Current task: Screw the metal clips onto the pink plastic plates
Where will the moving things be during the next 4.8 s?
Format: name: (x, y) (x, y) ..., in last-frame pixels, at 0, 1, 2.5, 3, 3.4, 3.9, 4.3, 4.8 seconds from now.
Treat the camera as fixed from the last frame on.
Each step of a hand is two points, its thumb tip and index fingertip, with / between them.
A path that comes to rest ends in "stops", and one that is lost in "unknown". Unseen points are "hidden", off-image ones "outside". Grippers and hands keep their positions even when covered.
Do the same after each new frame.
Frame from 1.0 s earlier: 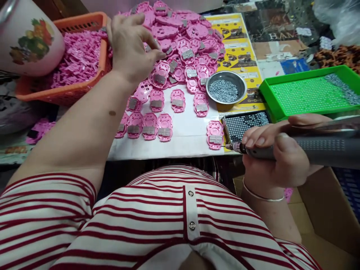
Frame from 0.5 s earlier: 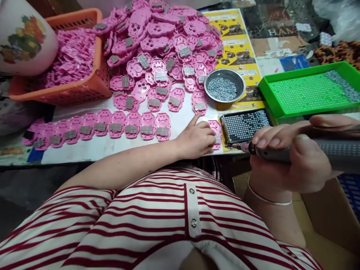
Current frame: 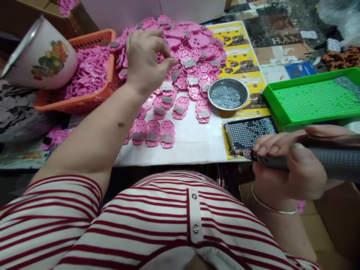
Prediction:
grey electric screwdriver: (312, 160) (311, 150) hidden hidden (292, 125) stops
pink plastic plate with metal clip: (203, 110) (213, 144) stops
left hand: (182, 66)/(175, 68) (212, 156)/(208, 154) (209, 150)/(207, 155) (208, 151)/(206, 156) (210, 150)/(210, 154) (210, 151)/(210, 156) (209, 153)/(209, 158) (208, 154)/(209, 158)
right hand: (291, 145)/(311, 126) (261, 138)/(274, 122) unknown

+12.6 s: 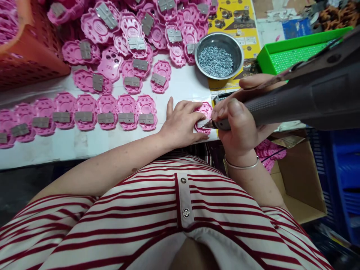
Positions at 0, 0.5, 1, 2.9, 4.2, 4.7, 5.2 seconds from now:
grey electric screwdriver: hidden hidden (349, 120) (291, 91) hidden (291, 103) (284, 84)

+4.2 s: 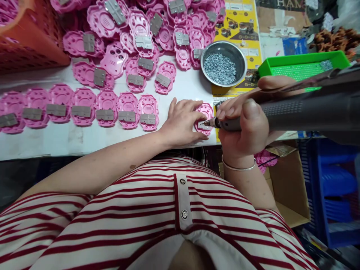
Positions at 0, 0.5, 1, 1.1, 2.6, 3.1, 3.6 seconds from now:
grey electric screwdriver: hidden (294, 119) (288, 101) (287, 97) hidden hidden (320, 141)
pink plastic plate with metal clip: (204, 120) (204, 119) (204, 119) (204, 119) outside outside outside
pink plastic plate with metal clip: (165, 78) (165, 78) (165, 78) (165, 78) (165, 78) (165, 78) (177, 75)
pink plastic plate with metal clip: (136, 78) (136, 78) (136, 78) (136, 78) (136, 78) (140, 76) (160, 75)
left hand: (207, 136)/(206, 121) (208, 131)/(203, 126) (206, 131)/(205, 120) (206, 131)/(204, 120) outside (151, 88)/(150, 72) (172, 89)/(169, 72)

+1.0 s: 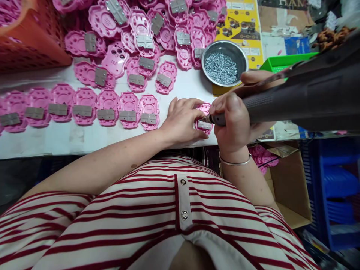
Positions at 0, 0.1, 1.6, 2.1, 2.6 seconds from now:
grey electric screwdriver: (290, 100) (289, 97) hidden hidden (322, 141)
pink plastic plate with metal clip: (204, 119) (204, 119) outside outside outside
pink plastic plate with metal clip: (166, 77) (166, 77) (166, 77) (166, 77) (178, 74)
pink plastic plate with metal clip: (137, 78) (137, 78) (137, 78) (140, 75) (161, 74)
left hand: (207, 131)/(205, 120) (206, 131)/(205, 120) outside (152, 87)/(151, 71) (173, 89)/(170, 72)

